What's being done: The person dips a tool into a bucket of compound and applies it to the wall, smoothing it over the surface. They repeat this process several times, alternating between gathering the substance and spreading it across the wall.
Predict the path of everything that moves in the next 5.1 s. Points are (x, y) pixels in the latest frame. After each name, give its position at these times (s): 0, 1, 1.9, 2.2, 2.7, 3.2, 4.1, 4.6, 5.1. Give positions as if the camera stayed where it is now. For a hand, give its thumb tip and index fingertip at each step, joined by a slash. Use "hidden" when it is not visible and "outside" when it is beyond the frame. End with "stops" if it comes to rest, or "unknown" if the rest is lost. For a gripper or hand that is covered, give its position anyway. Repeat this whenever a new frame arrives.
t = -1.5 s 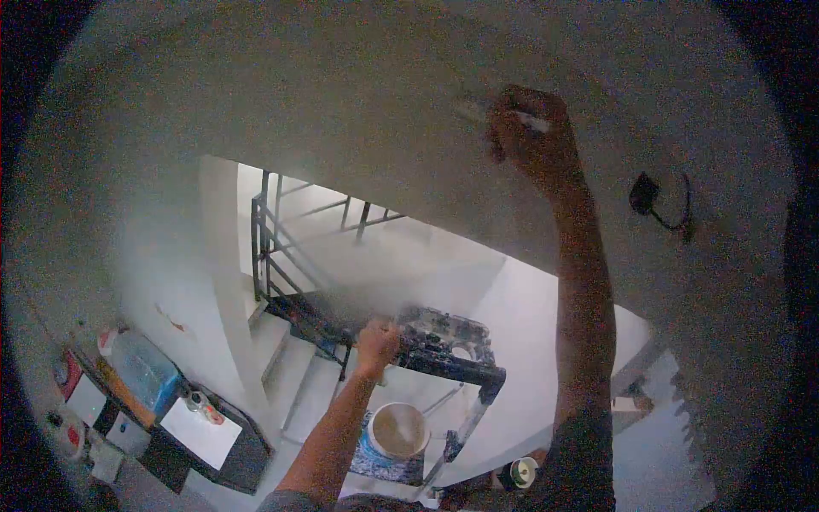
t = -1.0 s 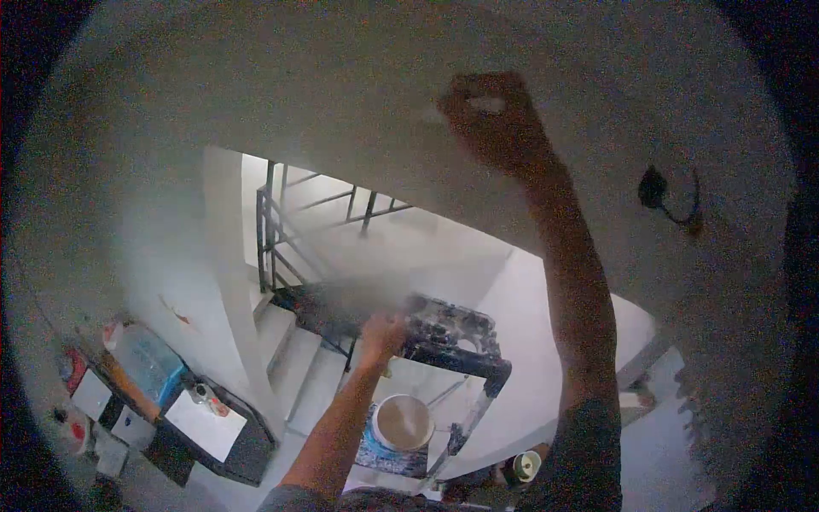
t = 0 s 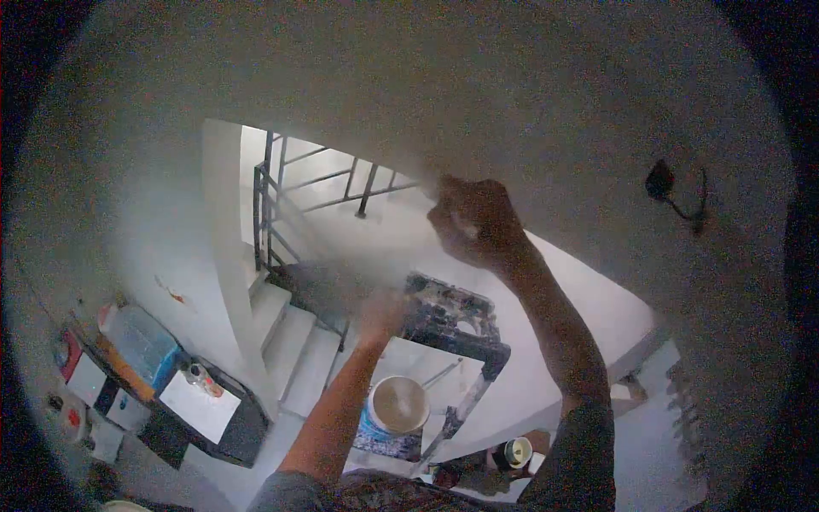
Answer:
white-handled paintbrush: (448, 209) (473, 196) (425, 231) (425, 192) (432, 171) (422, 173) (412, 383) (386, 399) (438, 398)
left hand: (406, 296)/(394, 302) (396, 292)/(387, 296) (401, 299)/(388, 295) (402, 293)/(392, 295) (394, 291)/(385, 294) (387, 284)/(381, 288) (379, 276)/(372, 287) (389, 283)/(383, 295) (390, 287)/(383, 293)
right hand: (429, 209)/(446, 204) (457, 193)/(462, 189) (420, 244)/(422, 223) (423, 202)/(434, 174) (417, 174)/(423, 140) (412, 179)/(423, 158) (413, 373)/(413, 384) (385, 409)/(388, 401) (446, 397)/(438, 401)

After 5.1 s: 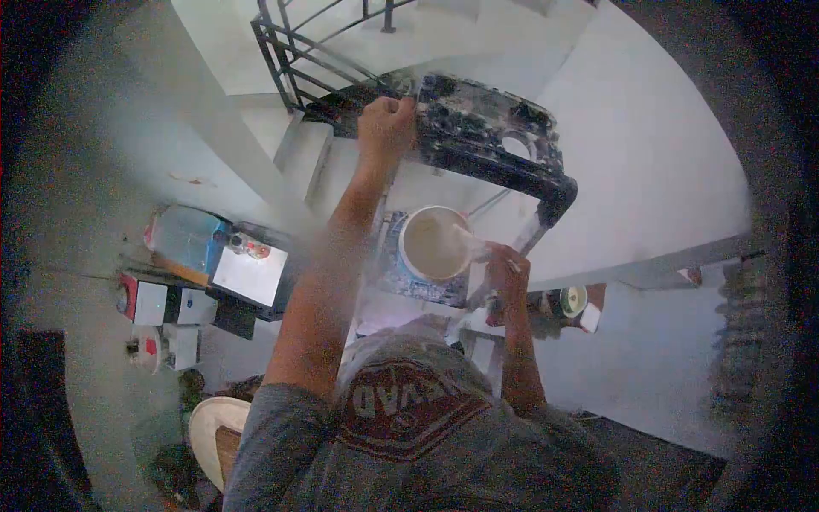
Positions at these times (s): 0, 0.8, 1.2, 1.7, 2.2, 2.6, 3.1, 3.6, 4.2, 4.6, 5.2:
white-handled paintbrush: (484, 248) (482, 249) (544, 213) hidden hidden hidden hidden hidden hidden hidden hidden
right hand: (493, 248)/(484, 252) (514, 257)/(501, 252) (575, 246)/(556, 238) unknown

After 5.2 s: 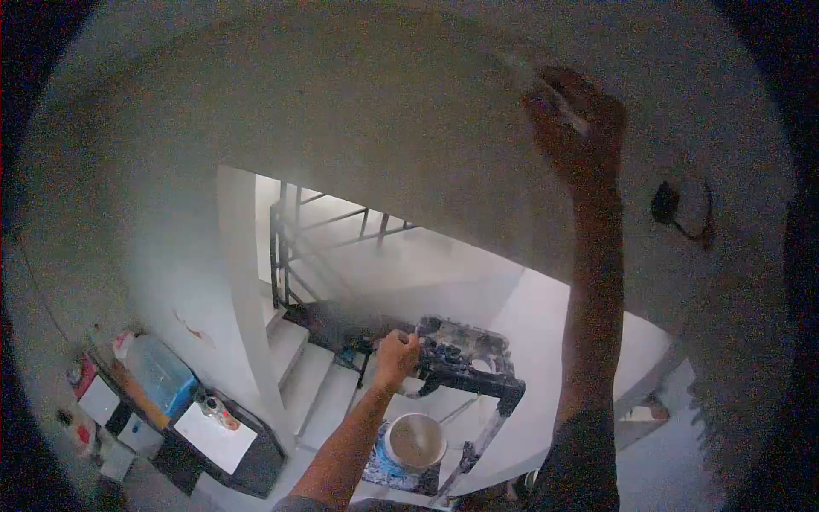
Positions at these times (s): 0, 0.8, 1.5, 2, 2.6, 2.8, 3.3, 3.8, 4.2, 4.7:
white-handled paintbrush: (545, 92) (562, 98) (516, 120) (510, 93) (450, 168) (539, 106) (532, 116) (454, 152) (462, 168) (455, 194)
right hand: (533, 88)/(540, 70) (546, 99)/(554, 104) (493, 117)/(501, 113) (490, 102)/(502, 90) (440, 166)/(451, 146) (510, 107)/(522, 93) (511, 115)/(516, 110) (435, 166)/(452, 144) (442, 179)/(453, 154) (437, 199)/(447, 186)

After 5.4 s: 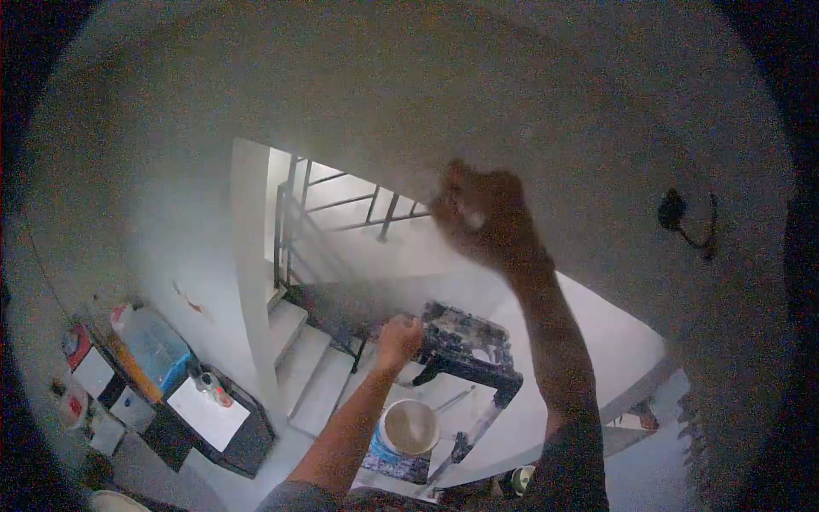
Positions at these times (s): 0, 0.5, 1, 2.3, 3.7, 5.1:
white-handled paintbrush: (458, 198) (467, 154) (439, 230) (456, 245) (474, 286) (406, 420)
right hand: (440, 198)/(451, 191) (457, 155)/(468, 142) (437, 238)/(440, 217) (448, 248)/(450, 229) (459, 309)/(474, 295) (402, 420)/(400, 420)

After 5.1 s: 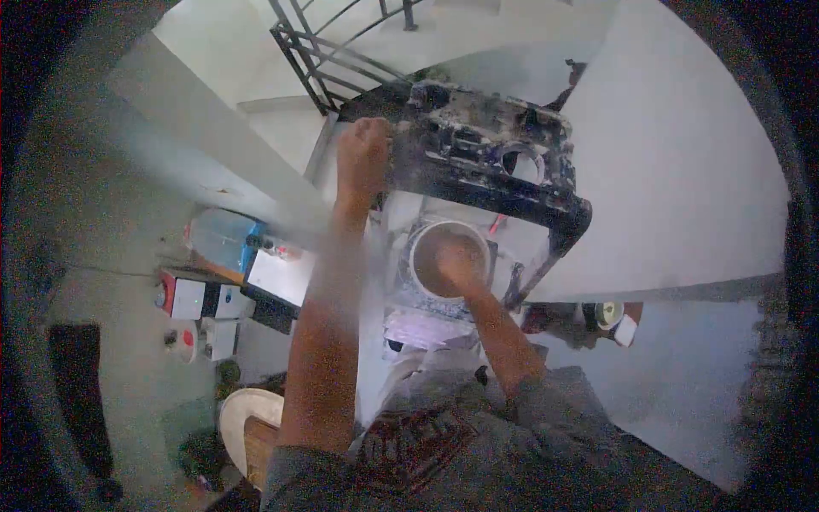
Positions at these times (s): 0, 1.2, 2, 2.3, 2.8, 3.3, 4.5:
white-handled paintbrush: (448, 253) (474, 289) (475, 289) (495, 295) hidden hidden hidden
left hand: (387, 127)/(383, 129) (381, 130)/(381, 126) (385, 119)/(390, 131) (387, 122)/(385, 135) (388, 123)/(389, 145) (386, 122)/(391, 137) (387, 124)/(387, 132)
right hand: (442, 254)/(442, 253) (495, 293)/(483, 299) (491, 295)/(483, 289) (508, 322)/(501, 310) unknown

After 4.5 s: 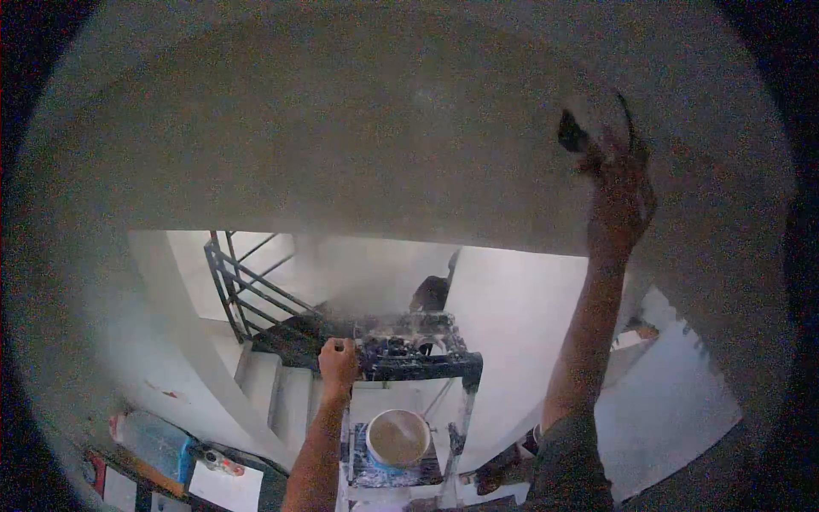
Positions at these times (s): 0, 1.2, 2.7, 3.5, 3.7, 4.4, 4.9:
white-handled paintbrush: (601, 138) (376, 101) (310, 84) (296, 117) (272, 135) (291, 142) (263, 80)
right hand: (604, 166)/(610, 147) (382, 112)/(381, 90) (282, 97)/(293, 81) (275, 135)/(295, 123) (252, 150)/(273, 132) (280, 154)/(288, 134) (251, 99)/(256, 68)

